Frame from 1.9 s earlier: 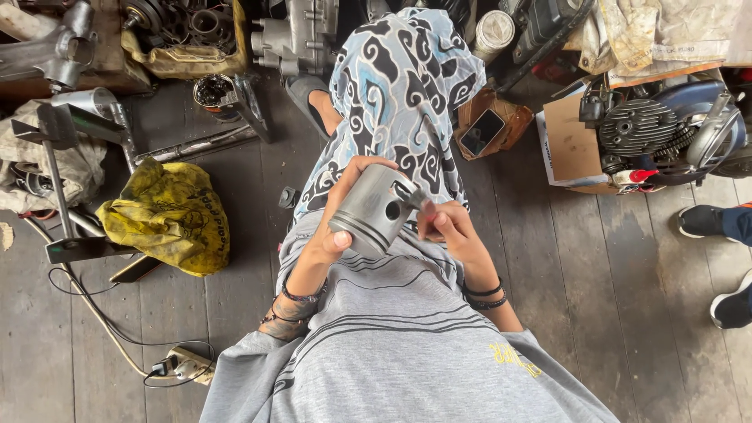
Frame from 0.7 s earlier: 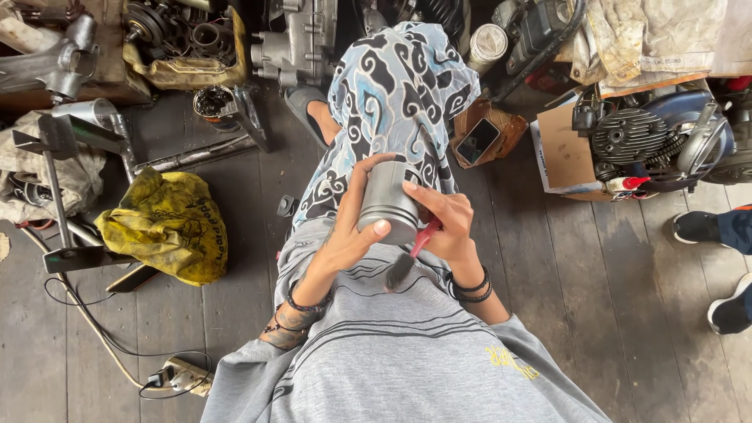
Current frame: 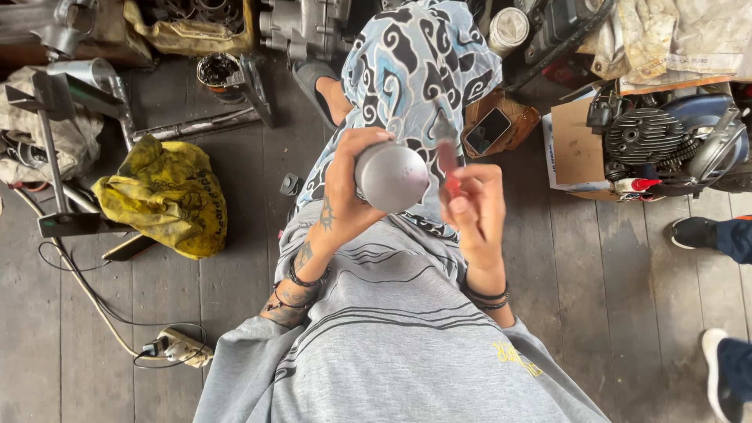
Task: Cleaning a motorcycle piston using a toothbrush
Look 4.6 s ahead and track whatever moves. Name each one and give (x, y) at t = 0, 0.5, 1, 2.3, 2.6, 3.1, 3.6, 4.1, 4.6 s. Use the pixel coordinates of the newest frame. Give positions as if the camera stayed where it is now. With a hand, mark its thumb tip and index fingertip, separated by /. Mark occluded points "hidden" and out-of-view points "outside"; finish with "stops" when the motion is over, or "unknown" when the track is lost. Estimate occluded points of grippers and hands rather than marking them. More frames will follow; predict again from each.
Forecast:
silver metal piston: (391, 176) (388, 180) (381, 179) (401, 185) (404, 191) (401, 198) (397, 197) stops
red toothbrush: (449, 168) (436, 209) (429, 219) (457, 216) (461, 210) (476, 204) (479, 201) (451, 225) (481, 202)
left hand: (416, 186)/(386, 136) (412, 193)/(388, 138) (407, 182)/(381, 140) (424, 204)/(413, 148) (425, 201)/(419, 157) (421, 211)/(420, 167) (417, 209)/(415, 165) (421, 215)/(416, 157) (411, 230)/(411, 161)
right hand: (457, 196)/(457, 171) (455, 209)/(441, 209) (450, 220)/(440, 221) (471, 215)/(466, 211) (474, 211)/(469, 209) (488, 205)/(482, 202) (490, 202)/(484, 199) (468, 223)/(462, 220) (491, 207)/(485, 201)

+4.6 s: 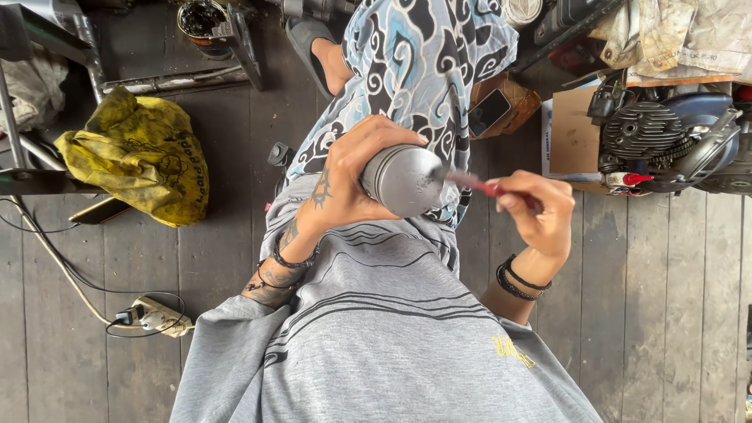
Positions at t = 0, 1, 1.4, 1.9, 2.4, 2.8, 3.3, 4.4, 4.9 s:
red toothbrush: (486, 188) (481, 183) (478, 187) (478, 184) (468, 210) (481, 205) (487, 185) (477, 189) (473, 190)
left hand: (420, 216)/(423, 141) (429, 213)/(433, 147) (430, 212)/(435, 150) (430, 211)/(429, 143) (426, 212)/(426, 139) (424, 214)/(423, 139) (425, 225)/(428, 151) stops
right hand: (497, 194)/(490, 187) (490, 191)/(486, 187) (487, 194)/(481, 188) (486, 192)/(480, 186) (484, 209)/(478, 206) (496, 206)/(487, 203) (500, 190)/(489, 183) (492, 199)/(479, 188) (489, 197)/(476, 187)

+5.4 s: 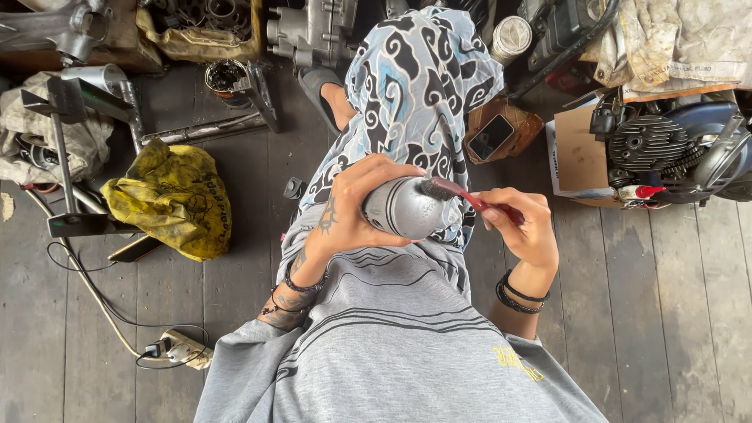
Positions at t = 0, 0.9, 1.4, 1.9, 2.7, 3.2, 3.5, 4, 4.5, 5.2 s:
silver metal piston: (403, 207) (403, 204) (401, 201) (404, 203) (394, 193) (390, 192) (389, 197) (394, 206) (388, 202) (403, 212)
red toothbrush: (472, 201) (464, 192) (485, 191) (471, 194) (467, 205) (473, 198) (477, 193) (451, 195) (457, 190) (460, 181)
left hand: (424, 238)/(421, 175) (423, 230)/(416, 174) (423, 229)/(417, 164) (427, 222)/(420, 166) (394, 175)/(401, 160) (394, 170)/(399, 163) (403, 178)/(401, 164) (401, 185)/(414, 179) (404, 182)/(406, 176) (426, 220)/(417, 176)
right hand: (483, 209)/(475, 201) (473, 200)/(467, 193) (494, 201)/(488, 193) (478, 203)/(473, 193) (475, 211)/(467, 205) (482, 204)/(474, 196) (490, 202)/(483, 195) (472, 184)/(452, 179) (470, 181)/(455, 177) (470, 176)/(460, 171)

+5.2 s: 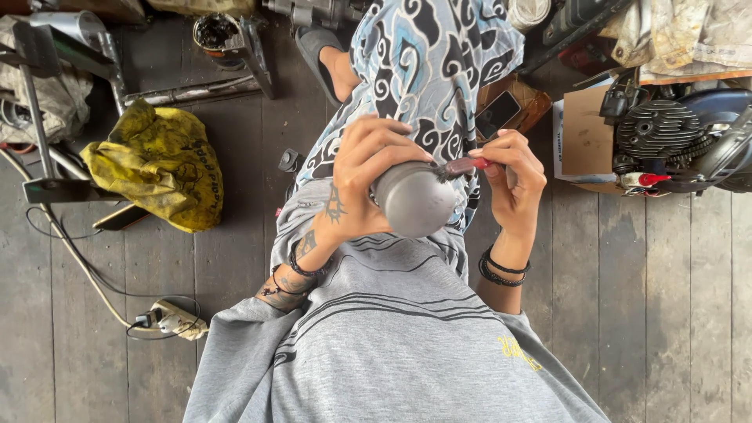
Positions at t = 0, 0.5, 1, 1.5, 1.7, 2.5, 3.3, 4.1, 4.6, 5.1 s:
silver metal piston: (414, 197) (413, 182) (412, 186) (409, 159) (407, 156) (429, 175) (417, 164) (386, 150) (397, 169) (397, 167)
red toothbrush: (472, 165) (479, 175) (486, 170) (476, 165) (473, 167) (542, 137) (508, 167) (474, 186) (475, 198) (475, 197)
left hand: (439, 208)/(431, 159) (420, 217)/(420, 156) (417, 237)/(431, 168) (429, 207)/(409, 120) (428, 196)/(409, 111) (448, 215)/(437, 134) (392, 154)/(418, 118) (392, 185)/(374, 109) (407, 226)/(386, 128) (400, 220)/(384, 126)
right hand: (484, 159)/(473, 153) (491, 162)/(485, 150) (497, 157)/(494, 146) (487, 155)/(486, 143) (480, 157)/(481, 143) (534, 151)/(534, 137) (510, 173)/(508, 166) (480, 189)/(476, 185) (480, 197)/(473, 193) (481, 197)/(475, 195)

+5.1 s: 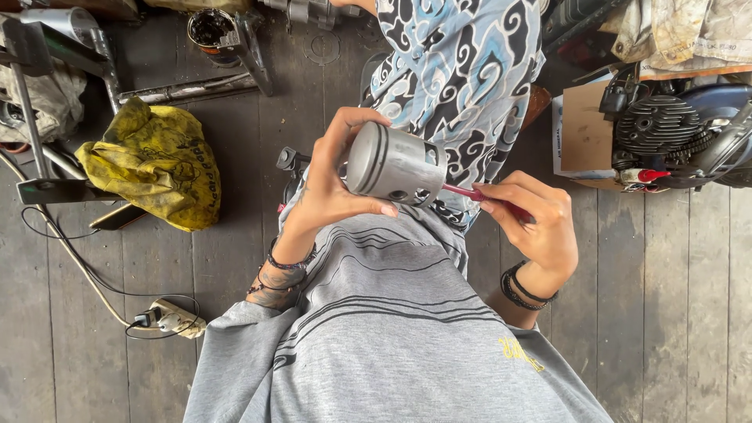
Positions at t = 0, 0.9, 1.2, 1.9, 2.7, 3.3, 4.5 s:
silver metal piston: (396, 165) (395, 168) (385, 164) (379, 175) (385, 174) (385, 161) (367, 152)
red toothbrush: (475, 195) (473, 202) (467, 202) (474, 203) (469, 217) (466, 195) (473, 183)
left hand: (399, 219)/(383, 122) (397, 226)/(385, 125) (399, 226)/(378, 120) (384, 224)/(364, 135) (387, 225)/(384, 123) (389, 223)/(382, 110) (360, 149)/(366, 134)
right hand: (480, 195)/(475, 193) (482, 204)/(472, 200) (478, 207)/(468, 203) (481, 207)/(476, 200) (476, 219)/(466, 216) (466, 196)/(466, 188) (485, 186)/(488, 179)

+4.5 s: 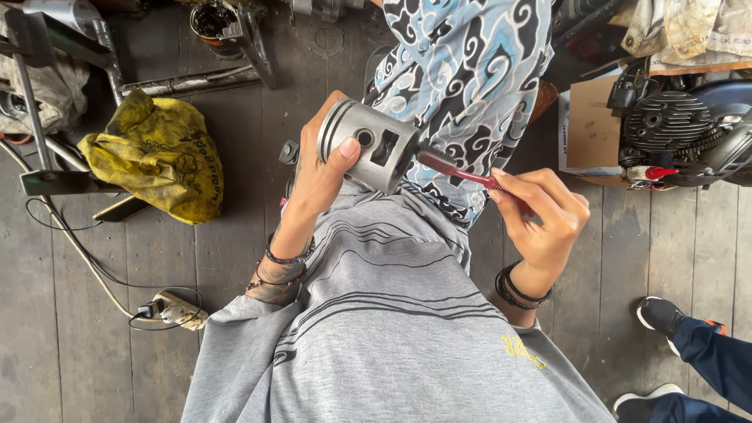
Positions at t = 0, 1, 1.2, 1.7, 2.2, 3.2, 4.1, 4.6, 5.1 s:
silver metal piston: (368, 146) (361, 141) (373, 147) (352, 140) (383, 162) (404, 153) (401, 168) (403, 160) (398, 161)
red toothbrush: (476, 177) (457, 187) (457, 173) (483, 177) (452, 189) (470, 177) (463, 188) (451, 185) (443, 200)
left hand: (361, 142)/(367, 127) (326, 117)/(365, 112) (365, 166)/(365, 111) (294, 127)/(373, 96) (316, 137)/(407, 129) (418, 169)/(400, 122) (418, 193)/(396, 132) (417, 157)/(401, 135) (412, 151)/(393, 132)
right hand: (488, 180)/(492, 173) (467, 195)/(468, 184) (468, 183)/(458, 164) (476, 190)/(478, 173) (447, 194)/(447, 180) (481, 193)/(474, 172) (468, 202)/(464, 187) (459, 205)/(452, 187) (447, 212)/(444, 197)

